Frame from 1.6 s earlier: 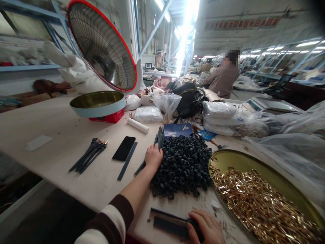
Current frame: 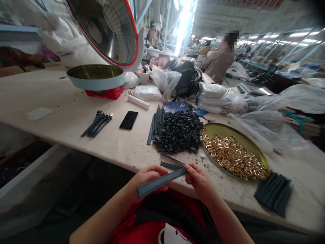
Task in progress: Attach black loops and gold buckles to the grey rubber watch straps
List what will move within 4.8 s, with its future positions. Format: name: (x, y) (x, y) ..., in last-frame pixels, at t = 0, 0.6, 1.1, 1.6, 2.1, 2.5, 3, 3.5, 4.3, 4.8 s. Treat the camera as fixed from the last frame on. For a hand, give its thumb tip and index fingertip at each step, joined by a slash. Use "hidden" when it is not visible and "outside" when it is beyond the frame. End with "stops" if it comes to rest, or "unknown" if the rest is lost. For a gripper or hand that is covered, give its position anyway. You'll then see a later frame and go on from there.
grey rubber watch strap: (161, 182) (167, 174) (180, 159) (187, 168) (185, 160) (184, 152) (181, 163) (182, 176) (184, 172) (186, 177)
black rubber loop: hidden hidden (188, 155) (190, 167) hidden hidden hidden hidden hidden hidden
gold buckle: hidden hidden hidden hidden hidden (191, 155) (187, 169) (188, 171) (181, 170) (183, 178)
left hand: (167, 174)/(168, 174) (179, 160)/(182, 158) (179, 159)/(180, 166) (187, 166)/(186, 166) (187, 159)/(184, 167) (190, 153)/(188, 157) (186, 165)/(185, 171) (183, 178)/(183, 183) (184, 173)/(181, 179) (185, 182)/(182, 186)
right hand: (185, 166)/(184, 170) (192, 151)/(192, 152) (191, 153)/(187, 153) (186, 171)/(188, 158) (214, 148)/(214, 150) (193, 152)/(193, 158) (188, 166)/(188, 166) (189, 172)/(184, 169) (189, 173)/(186, 173) (190, 175)/(190, 179)

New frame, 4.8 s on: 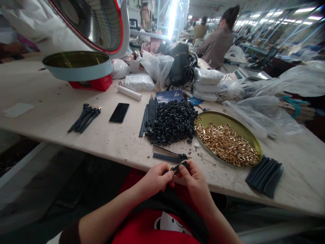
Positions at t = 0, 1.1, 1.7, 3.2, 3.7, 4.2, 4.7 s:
grey rubber watch strap: (176, 168) (172, 157) (170, 157) (169, 167) (173, 175) (174, 171) (172, 172)
gold buckle: (172, 169) (170, 149) hidden (173, 161) (180, 174) (186, 165) (181, 163)
black rubber loop: hidden (189, 141) (178, 153) (176, 165) (180, 179) (180, 170) hidden
left hand: (175, 173)/(172, 177) (177, 150)/(175, 157) (173, 157)/(173, 160) (175, 163)/(170, 161) (178, 175)/(173, 177) (179, 175)/(179, 177) (175, 170)/(174, 171)
right hand: (180, 165)/(180, 169) (189, 142)/(189, 141) (182, 153)/(181, 157) (179, 161)/(177, 161) (181, 179)/(177, 172) (184, 167)/(184, 170) (180, 164)/(180, 161)

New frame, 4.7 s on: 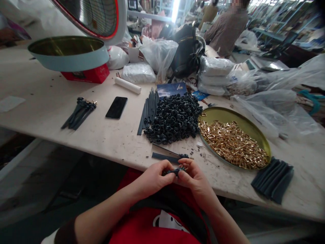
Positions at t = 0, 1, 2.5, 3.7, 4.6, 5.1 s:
grey rubber watch strap: (172, 172) (175, 183) (47, 119) stops
grey rubber watch strap: (141, 119) (141, 119) (141, 119) (145, 188) (169, 162) (176, 175)
black rubber loop: hidden hidden hidden hidden (183, 155) (183, 172)
left hand: (175, 175)/(175, 175) (172, 190)/(168, 200) (131, 122)/(128, 123) (162, 163)/(165, 160) (169, 162)/(171, 169) (176, 179)/(178, 178)
right hand: (181, 169)/(181, 165) (181, 187)/(178, 184) (179, 162)/(181, 153) (174, 146)/(172, 146) (184, 158)/(183, 160) (182, 174)/(183, 172)

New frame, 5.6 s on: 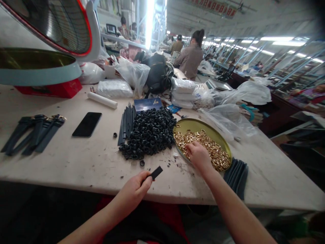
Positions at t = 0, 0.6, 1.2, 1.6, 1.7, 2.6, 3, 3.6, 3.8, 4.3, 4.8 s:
grey rubber watch strap: (154, 174) (157, 169) (151, 187) (151, 188) (152, 187) (143, 186) (130, 174) (135, 190) (139, 196) (140, 196) (139, 187)
gold buckle: hidden hidden (159, 179) (147, 189) (146, 189) (137, 184) hidden hidden hidden (139, 191) (146, 182)
black rubber loop: hidden hidden hidden hidden hidden hidden (140, 165) (141, 185) (142, 196) (144, 195) (146, 189)
left hand: (152, 178)/(154, 184) (158, 170)/(157, 178) (151, 190)/(152, 196) (150, 193)/(150, 199) (150, 192)/(149, 200) (148, 187)/(144, 184) (132, 175)/(130, 184) (136, 191)/(139, 198) (140, 201)/(143, 206) (141, 196)/(142, 184) (144, 185)/(143, 185)
right hand: (186, 150)/(184, 151) (187, 145)/(188, 147) (158, 185)/(161, 177) (152, 192)/(153, 193) (154, 190)/(152, 191) (146, 188)/(146, 192) (142, 165)/(141, 167) (141, 186)/(145, 185) (142, 197)/(143, 188) (150, 187)/(144, 190) (144, 191)/(146, 186)

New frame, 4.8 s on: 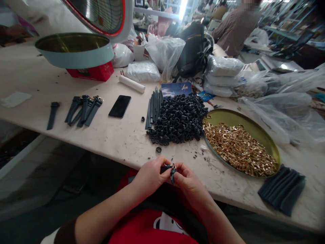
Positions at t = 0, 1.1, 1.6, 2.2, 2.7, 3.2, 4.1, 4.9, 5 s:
grey rubber watch strap: (168, 169) (178, 185) (180, 183) (181, 169) (168, 157) stops
bundle of plain grey straps: (154, 108) (154, 108) (154, 108) (154, 108) (153, 108) (150, 108) (143, 114) (141, 110) (142, 107)
gold buckle: (174, 167) (177, 176) hidden hidden hidden hidden hidden hidden hidden
left hand: (171, 169)/(170, 168) (180, 191)/(176, 187) (179, 186)/(181, 186) (181, 172)/(175, 178) (158, 104)/(153, 101) (155, 108)/(147, 97) (138, 111)/(136, 111) (147, 124)/(146, 121) (144, 119)/(143, 117)
right hand: (172, 174)/(173, 170) (182, 183)/(180, 177) (185, 181)/(182, 179) (185, 170)/(182, 168) (184, 161)/(184, 154) (183, 160)/(184, 153) (184, 161)/(184, 154) stops

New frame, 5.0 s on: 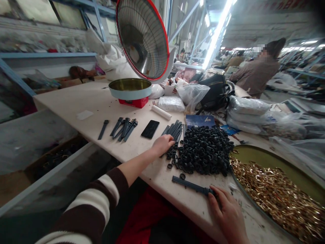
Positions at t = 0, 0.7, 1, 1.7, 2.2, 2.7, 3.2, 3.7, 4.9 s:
grey rubber watch strap: hidden (167, 129) (195, 175) (186, 187) (185, 211) (203, 212) (210, 195) (214, 196) (213, 205)
black rubber loop: hidden hidden hidden hidden (214, 192) (213, 209) hidden hidden hidden
left hand: (174, 143)/(172, 140) (164, 137)/(163, 136) (182, 174)/(179, 174) (184, 189)/(183, 189) (190, 210)/(194, 204) (200, 213)/(195, 224) (211, 197)/(210, 204) (213, 197)/(209, 206) (212, 213)/(208, 217)
right hand: (211, 196)/(211, 188) (220, 195)/(221, 187) (210, 178)/(208, 174) (205, 173)/(207, 174) (218, 190)/(214, 187) (214, 211)/(210, 205) (227, 194)/(226, 183) (246, 174)/(247, 176) (216, 208)/(214, 205)

